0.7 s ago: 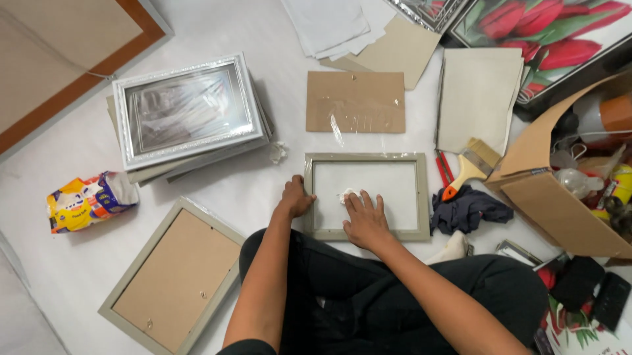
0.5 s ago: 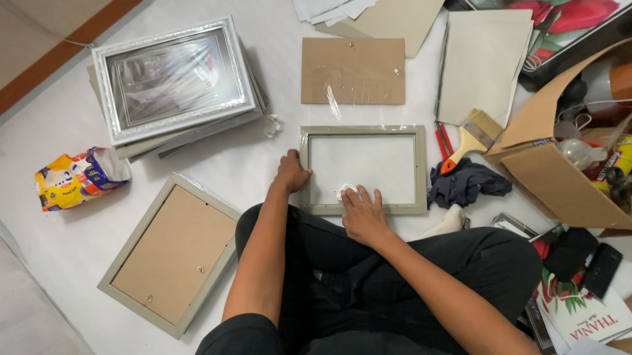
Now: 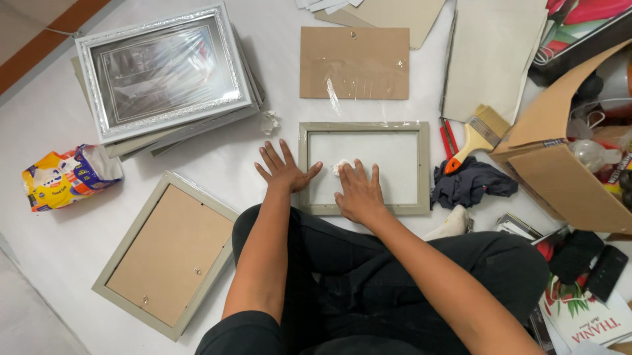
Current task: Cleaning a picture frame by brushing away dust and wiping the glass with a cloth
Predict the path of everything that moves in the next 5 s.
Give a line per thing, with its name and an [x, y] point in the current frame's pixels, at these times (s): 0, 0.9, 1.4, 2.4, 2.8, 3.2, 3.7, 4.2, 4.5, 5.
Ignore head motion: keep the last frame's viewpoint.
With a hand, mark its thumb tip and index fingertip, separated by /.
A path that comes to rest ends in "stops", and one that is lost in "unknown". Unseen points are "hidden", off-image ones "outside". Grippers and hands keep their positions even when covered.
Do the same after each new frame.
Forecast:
crumpled white wiping tissue: [341, 168] [378, 177] [348, 168] [327, 188] [315, 154] [408, 162] [329, 142] [273, 134] [289, 133] [289, 133]
left hand: [320, 161]/[283, 143] [312, 152]/[280, 144] [307, 155]/[273, 144] [305, 154]/[273, 145] [306, 153]/[276, 145] [312, 154]/[282, 144] [315, 155]/[284, 142] [312, 156]/[280, 146] [317, 145]/[283, 133] [434, 192]/[415, 170]
right hand: [338, 193]/[343, 171] [385, 201]/[380, 179] [349, 196]/[352, 168] [323, 214]/[322, 194] [307, 180]/[309, 159] [402, 178]/[405, 162] [322, 145]/[321, 139] [389, 185]/[389, 164] [556, 216]/[563, 197] [601, 268]/[601, 253]

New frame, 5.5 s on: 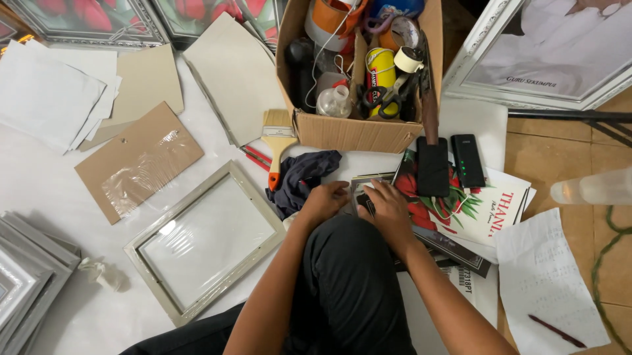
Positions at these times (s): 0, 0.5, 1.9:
dark photo print: [373, 195] [366, 202] [343, 193]
left hand: [346, 199]/[347, 186] [349, 199]/[353, 190] [309, 191]/[309, 191]
right hand: [358, 206]/[364, 187] [353, 214]/[366, 192] [353, 212]/[363, 206]

